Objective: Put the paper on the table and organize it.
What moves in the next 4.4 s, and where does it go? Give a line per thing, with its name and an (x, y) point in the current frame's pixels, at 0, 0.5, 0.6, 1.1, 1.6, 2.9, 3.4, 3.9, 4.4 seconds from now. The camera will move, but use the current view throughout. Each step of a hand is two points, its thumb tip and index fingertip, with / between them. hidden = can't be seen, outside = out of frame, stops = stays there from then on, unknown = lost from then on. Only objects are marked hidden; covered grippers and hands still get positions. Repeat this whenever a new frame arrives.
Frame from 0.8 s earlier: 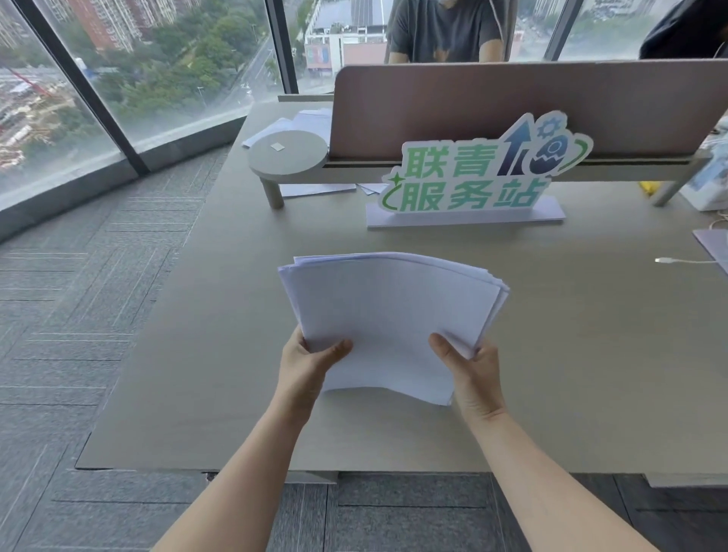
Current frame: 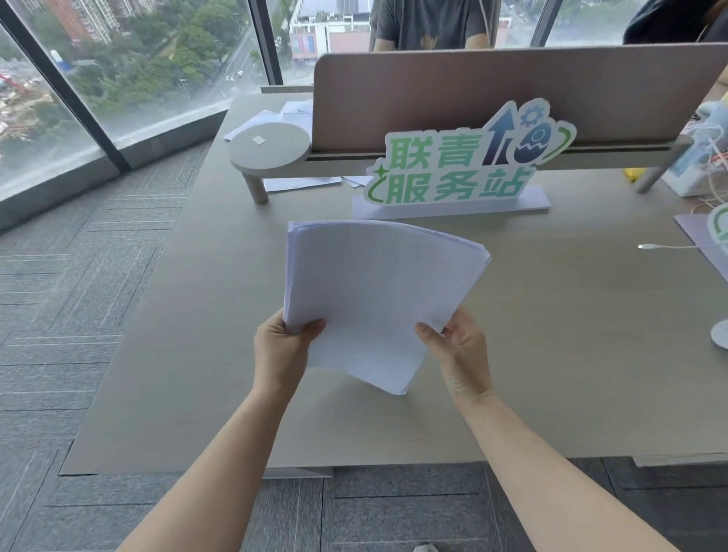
stack of white paper: (379, 303) (357, 291) (356, 306) (381, 329) (374, 315) (367, 314) (369, 311) (373, 316) (327, 314)
left hand: (323, 325)/(315, 328) (314, 286)/(305, 290) (322, 297)/(317, 299) (296, 305)/(296, 280) (303, 324)/(301, 314) (271, 281)/(271, 280) (307, 320)/(301, 308) (307, 341)/(306, 333) (284, 359)/(279, 351)
right hand: (415, 327)/(425, 304) (432, 301)/(455, 250) (429, 306)/(437, 270) (434, 339)/(433, 330) (438, 331)/(435, 329) (463, 273)/(451, 275) (433, 316)/(435, 302) (436, 346)/(429, 341) (426, 305)/(426, 307)

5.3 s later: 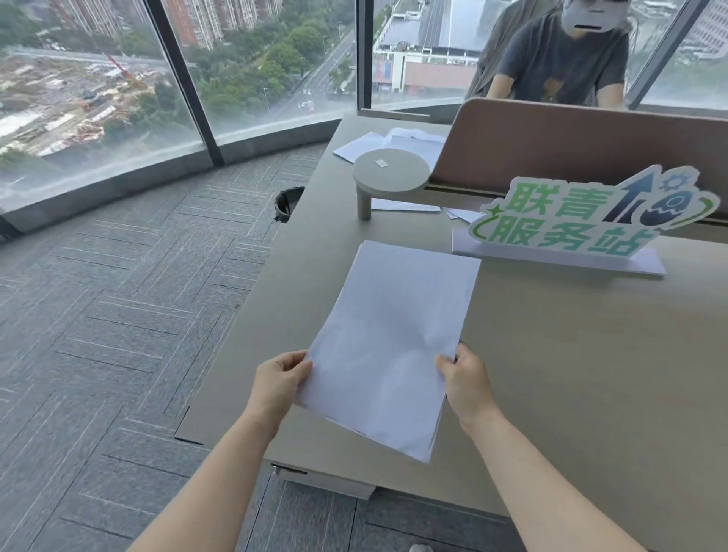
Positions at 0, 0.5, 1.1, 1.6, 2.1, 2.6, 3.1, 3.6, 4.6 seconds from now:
stack of white paper: (389, 339) (371, 309) (360, 296) stops
left hand: (310, 364)/(318, 355) (309, 339)/(316, 332) (306, 322)/(311, 315) (309, 319)/(315, 313) (310, 320)/(313, 312) (308, 320)/(311, 311) (306, 318)/(306, 308) (306, 319)/(303, 311) (311, 331)/(312, 325)
right hand: (440, 364)/(439, 368) (413, 316)/(413, 316) (397, 297)/(400, 301) (399, 299)/(403, 304) (402, 299)/(410, 304) (408, 299)/(411, 303) (408, 302)/(411, 305) (407, 302)/(413, 305) (404, 317)/(405, 317)

